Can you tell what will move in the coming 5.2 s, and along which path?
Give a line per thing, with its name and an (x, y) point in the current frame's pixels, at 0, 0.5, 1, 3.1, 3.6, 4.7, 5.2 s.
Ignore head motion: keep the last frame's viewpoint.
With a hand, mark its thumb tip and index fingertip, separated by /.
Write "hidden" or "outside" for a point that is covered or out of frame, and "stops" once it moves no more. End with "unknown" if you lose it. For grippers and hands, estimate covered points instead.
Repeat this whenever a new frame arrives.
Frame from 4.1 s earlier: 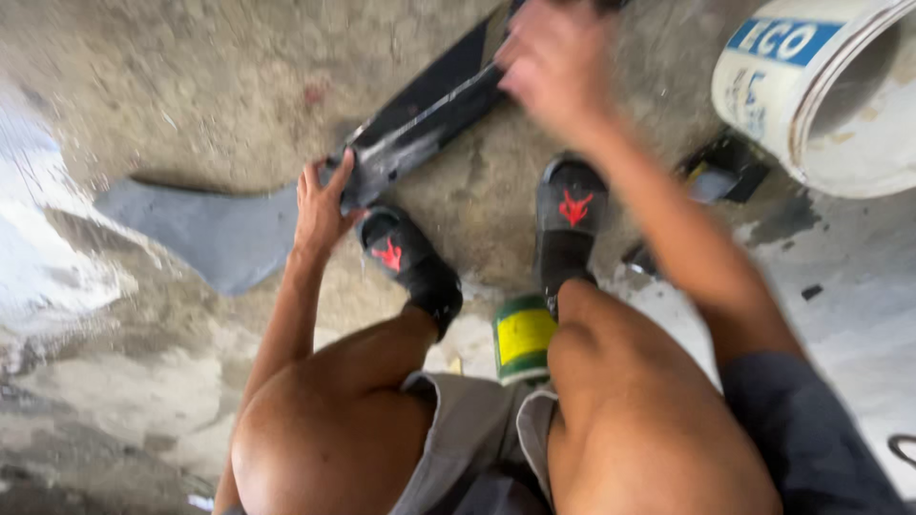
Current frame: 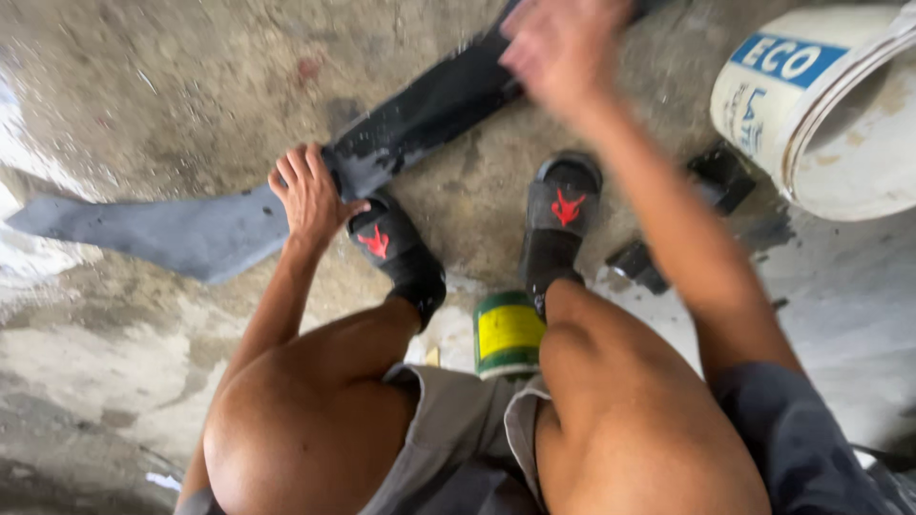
black and yellow sanding block: hidden (436, 105) outside (518, 53) outside outside (453, 81)
long black and gray car side skirt: (451, 97) (494, 60) (524, 43) (522, 35) (534, 26) (532, 37) (528, 40)
right hand: (512, 71)/(519, 39) (423, 137)/(420, 112) outside (523, 73)/(530, 71) (880, 84)/outside outside (449, 118)/(448, 87)

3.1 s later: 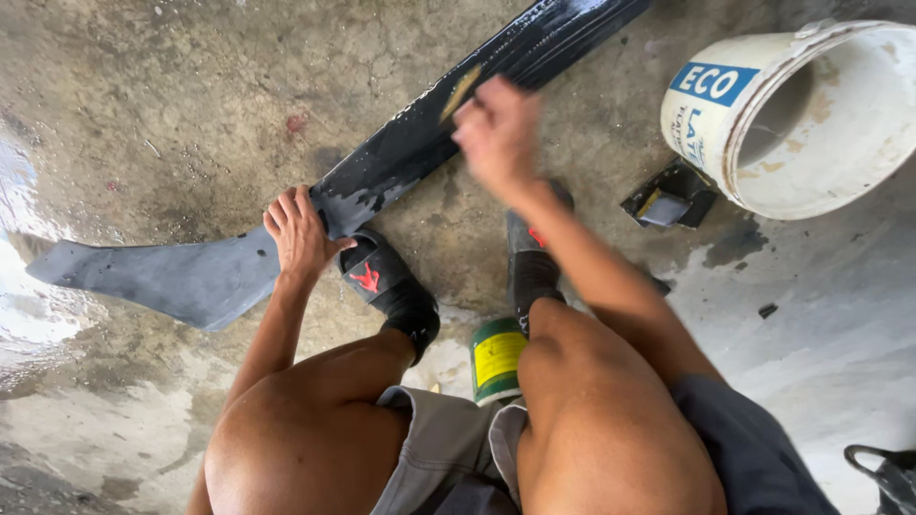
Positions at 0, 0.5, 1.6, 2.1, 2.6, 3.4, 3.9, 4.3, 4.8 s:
black and yellow sanding block: (469, 97) (862, 89) outside (416, 126) outside (516, 18) outside (401, 155) (373, 151)
right hand: (477, 114)/(483, 112) (791, 99)/(840, 85) outside (416, 159)/(412, 131) outside (506, 62)/(506, 41) outside (414, 180)/(398, 164) (388, 178)/(369, 165)

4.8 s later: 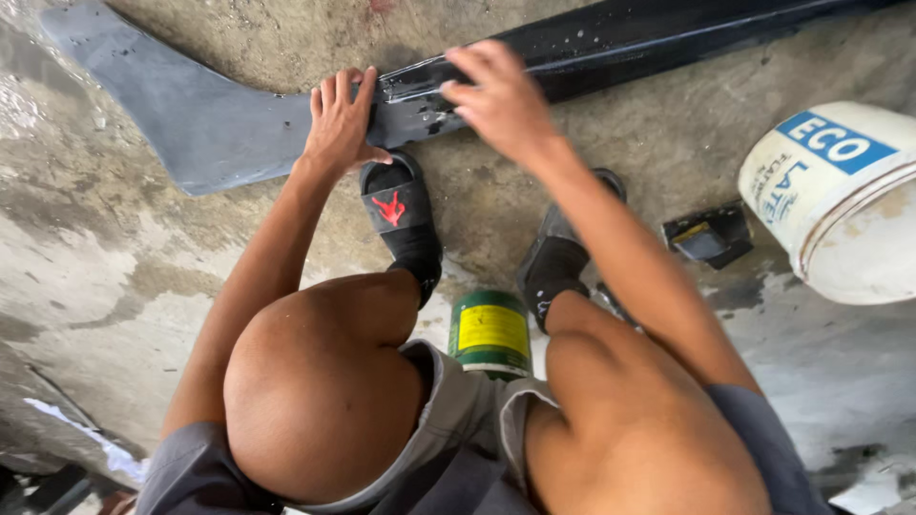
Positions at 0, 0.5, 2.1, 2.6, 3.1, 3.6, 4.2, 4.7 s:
black and yellow sanding block: (464, 74) (563, 70) (428, 129) (453, 136) (716, 138) outside (859, 215) (887, 202)
long black and gray car side skirt: (580, 50) (617, 39) hidden hidden (619, 44) (644, 18) outside outside
right hand: (466, 112)/(454, 88) (564, 105)/(558, 84) (453, 152)/(434, 137) (462, 151)/(454, 150) (699, 163)/(705, 149) (866, 311)/outside (834, 215)/(878, 193) (819, 173)/(852, 136)

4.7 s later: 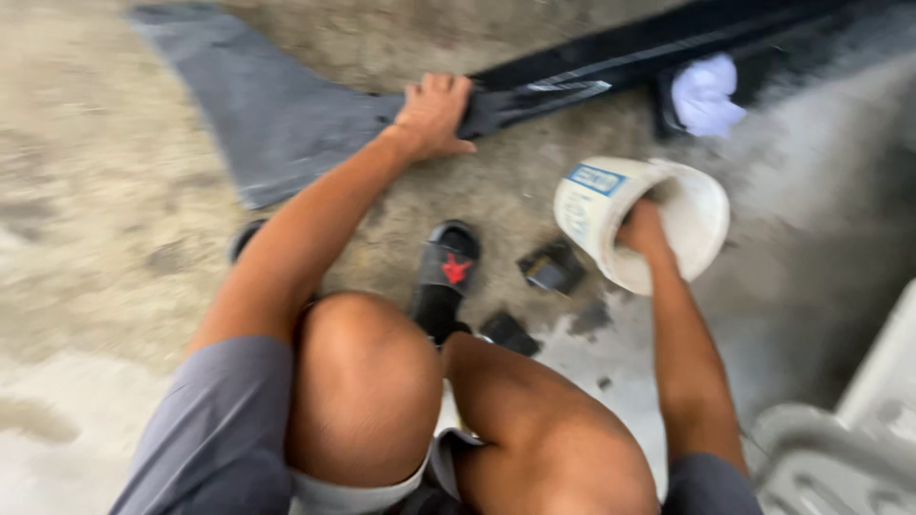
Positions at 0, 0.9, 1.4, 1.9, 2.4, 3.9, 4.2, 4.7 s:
black and yellow sanding block: (641, 227) (659, 196) (616, 69) (482, 111) (424, 121) (338, 116) (504, 95) (407, 109)
long black and gray car side skirt: (587, 69) (600, 58) (554, 67) (563, 70) (545, 78) (528, 86) stops
left hand: (472, 151)/(466, 80) (225, 144)/(216, 133) (282, 162)/(259, 148) (284, 159)/(255, 148) (283, 158)/(254, 149) (288, 153)/(258, 144) stops
right hand: (603, 217)/(614, 190) (667, 199)/(671, 176) (598, 88)/(613, 64) (481, 118)/(483, 98) (428, 137)/(431, 116) (363, 138)/(351, 115) (503, 120)/(491, 93) (425, 129)/(417, 105)

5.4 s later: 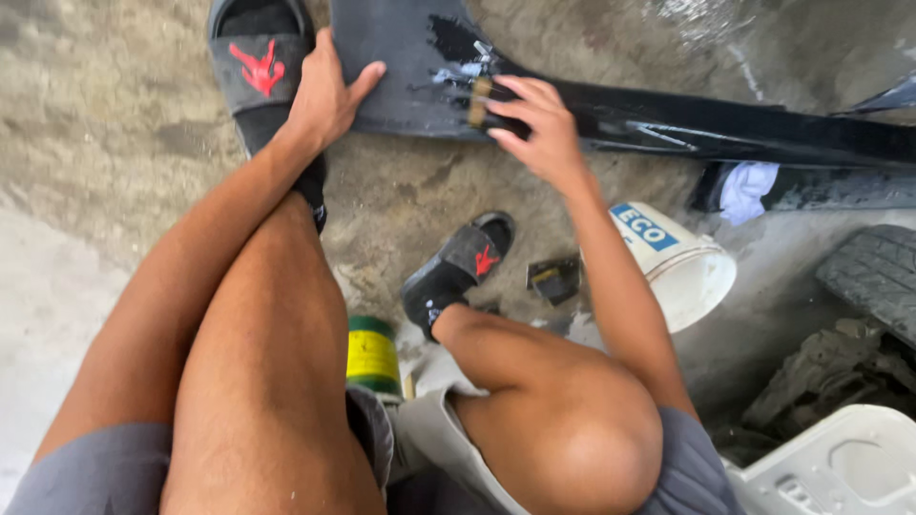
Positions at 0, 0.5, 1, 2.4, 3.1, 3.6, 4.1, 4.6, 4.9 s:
black and yellow sanding block: (497, 107) (535, 97) (668, 119) hidden (687, 190) (584, 124) (673, 174) (677, 203) (679, 221)
long black and gray car side skirt: (655, 123) (661, 123) (644, 123) (663, 124) (679, 126) (667, 127) (669, 126) (658, 127) (660, 127)
right hand: (507, 136)/(506, 109) (538, 126)/(540, 100) (644, 137)/(661, 115) (630, 241)/(643, 235) (705, 210)/(723, 183) (574, 134)/(592, 116) (651, 185)/(687, 168) (618, 256)/(635, 237) (612, 255)/(632, 234)

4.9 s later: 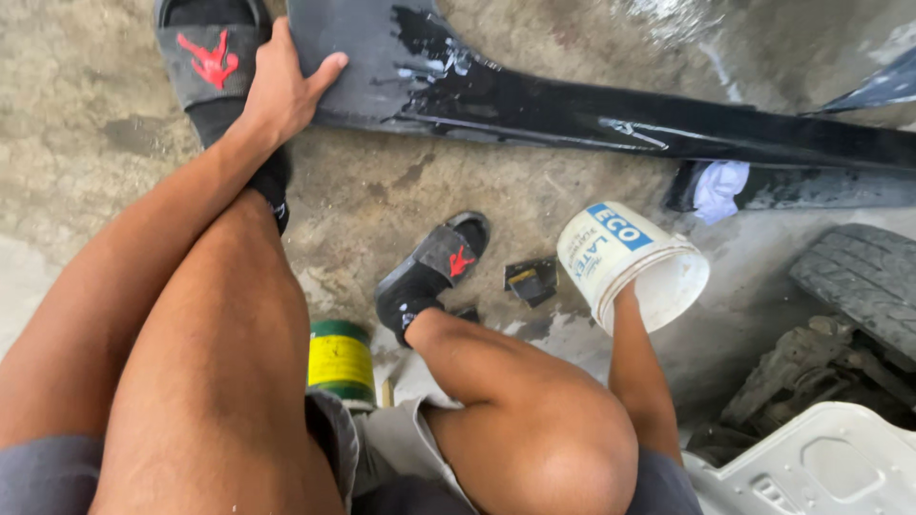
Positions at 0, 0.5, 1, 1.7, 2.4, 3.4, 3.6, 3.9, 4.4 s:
black and yellow sanding block: (652, 218) (657, 250) (687, 276) (622, 213) (550, 144) (610, 148) (433, 111) (595, 104) (424, 92)
right hand: (590, 255)/(610, 234) (634, 267)/(672, 224) (662, 284)/(688, 259) (613, 261)/(633, 244) (549, 169)/(566, 136) (586, 169)/(601, 134) (439, 144)/(441, 103) (589, 123)/(594, 94) (439, 124)/(438, 89)

